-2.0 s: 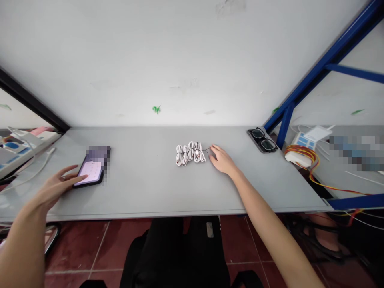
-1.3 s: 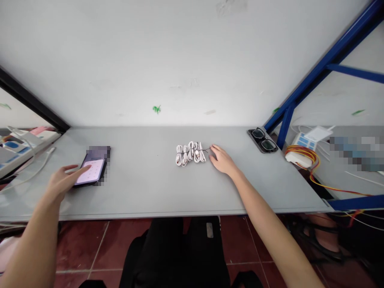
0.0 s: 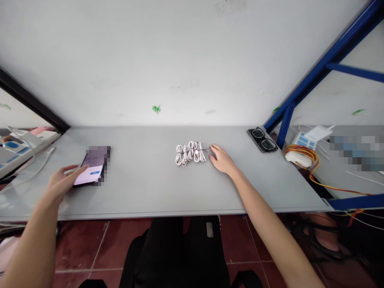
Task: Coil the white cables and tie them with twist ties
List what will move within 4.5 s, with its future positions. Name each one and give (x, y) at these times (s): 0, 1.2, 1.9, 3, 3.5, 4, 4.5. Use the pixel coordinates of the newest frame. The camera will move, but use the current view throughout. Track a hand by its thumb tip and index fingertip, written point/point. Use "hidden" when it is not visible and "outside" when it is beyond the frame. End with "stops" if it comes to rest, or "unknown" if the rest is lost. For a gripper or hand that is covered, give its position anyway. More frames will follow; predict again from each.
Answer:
left hand: (91, 166)/(81, 167) (92, 168)/(82, 163) (93, 168)/(82, 163) (107, 172)/(79, 160) unknown

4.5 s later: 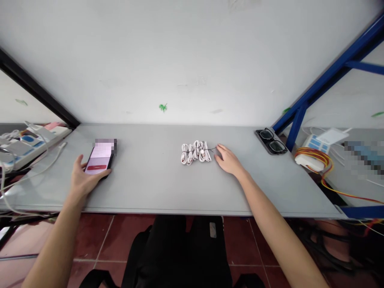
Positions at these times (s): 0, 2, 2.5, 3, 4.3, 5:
right hand: (216, 155)/(216, 146) (216, 155)/(215, 145) (216, 155)/(215, 145) (217, 154)/(215, 145) (217, 155)/(216, 146) (230, 146)/(226, 139)

